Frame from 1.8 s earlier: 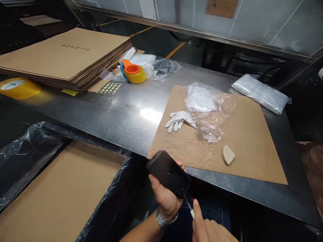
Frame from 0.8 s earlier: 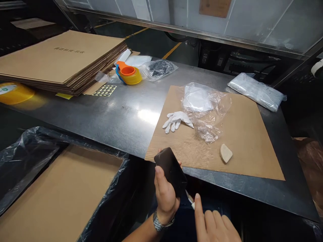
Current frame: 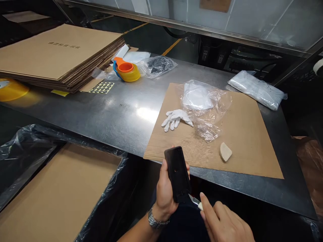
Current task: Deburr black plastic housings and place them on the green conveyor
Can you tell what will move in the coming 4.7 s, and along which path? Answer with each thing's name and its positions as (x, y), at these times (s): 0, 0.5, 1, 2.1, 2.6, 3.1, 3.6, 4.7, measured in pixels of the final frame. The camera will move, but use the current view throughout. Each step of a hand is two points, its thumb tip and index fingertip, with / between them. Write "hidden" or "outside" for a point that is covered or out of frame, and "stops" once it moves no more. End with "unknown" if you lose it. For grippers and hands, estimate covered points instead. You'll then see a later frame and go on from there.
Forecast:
black plastic housing: (178, 173) (179, 175) (183, 176) (185, 170) (194, 178) (200, 192) (198, 185) (194, 173)
cream-handled deburring knife: (200, 205) (201, 204) (203, 204) (211, 218) (241, 152) (246, 158) stops
left hand: (166, 159)/(179, 151) (169, 159)/(181, 152) (177, 157)/(191, 166) (177, 154)/(191, 156) (191, 160)/(205, 172) (201, 170)/(212, 182) (193, 166)/(207, 181) (191, 156)/(206, 167)
right hand: (205, 211)/(202, 194) (207, 209)/(204, 194) (210, 207)/(208, 209) (210, 201)/(200, 222) (235, 162)/(235, 153) (199, 193)/(196, 185) (208, 189)/(208, 165) (208, 152)/(206, 157)

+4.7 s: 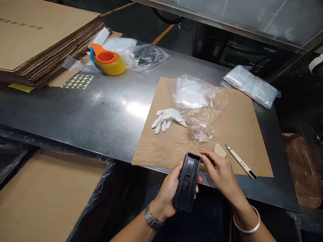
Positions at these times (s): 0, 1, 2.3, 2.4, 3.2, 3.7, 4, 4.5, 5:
black plastic housing: (187, 182) (185, 176) (189, 152) stops
small clear plastic bag: hidden hidden hidden hidden (202, 113) (206, 110) (212, 107) (211, 109) (217, 106)
left hand: (184, 161)/(200, 174) (182, 158)/(191, 171) (170, 148)/(167, 141) (168, 148)/(166, 142) (196, 114)/(202, 102) (199, 108)/(204, 103) (198, 111)/(206, 108) (203, 115)/(201, 113) (208, 103)/(206, 104)
right hand: (202, 158)/(200, 162) (196, 184)/(192, 182) (189, 99)/(190, 97) (189, 99)/(191, 97) (203, 111)/(201, 113) (207, 110)/(207, 112) (219, 101)/(216, 103) (217, 105)/(214, 106) (227, 102)/(226, 106)

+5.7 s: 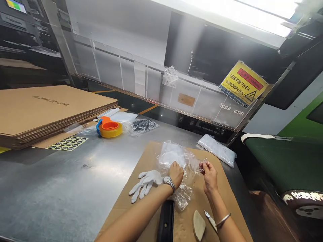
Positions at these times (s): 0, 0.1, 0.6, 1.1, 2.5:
black plastic housing: (166, 222) (166, 222) (166, 222) (166, 222) outside
small clear plastic bag: (192, 167) (193, 170) (186, 194) (184, 215) (152, 213)
left hand: (187, 170)/(185, 166) (189, 170)/(187, 166) (189, 191)/(191, 182) (180, 203)/(180, 206) (147, 230)/(155, 221)
right hand: (202, 162)/(200, 161) (202, 164)/(201, 166) (190, 196)/(192, 206) (193, 222)/(195, 232) outside

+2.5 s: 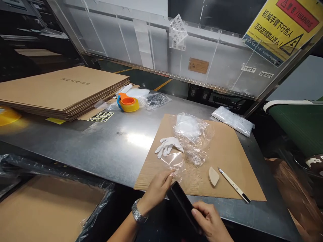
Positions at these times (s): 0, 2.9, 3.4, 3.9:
black plastic housing: hidden outside outside (190, 174)
right hand: (191, 210)/(191, 223) outside outside (208, 177)/(206, 168)

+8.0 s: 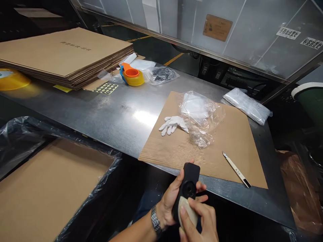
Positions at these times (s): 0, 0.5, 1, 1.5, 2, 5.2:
black plastic housing: (187, 189) (182, 182) (183, 186) (190, 196) (191, 197) (158, 171)
beige wedge-shaped pad: (187, 212) (201, 179) (210, 158) stops
left hand: (183, 168)/(196, 164) (180, 163)/(189, 171) (193, 180)/(191, 168) (199, 200)/(200, 182) (200, 201)/(201, 185) (142, 164)/(147, 147)

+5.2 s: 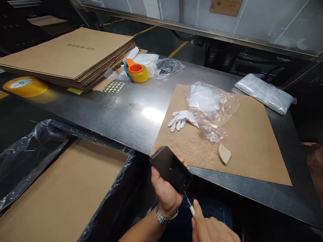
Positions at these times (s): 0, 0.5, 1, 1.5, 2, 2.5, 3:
black plastic housing: (171, 169) (170, 172) (178, 168) (185, 171) (186, 172) stops
left hand: (154, 162)/(158, 145) (153, 170)/(157, 149) (167, 157)/(174, 148) (176, 154)/(192, 160) (177, 155)/(188, 148) (176, 156)/(183, 146) (176, 156)/(184, 148)

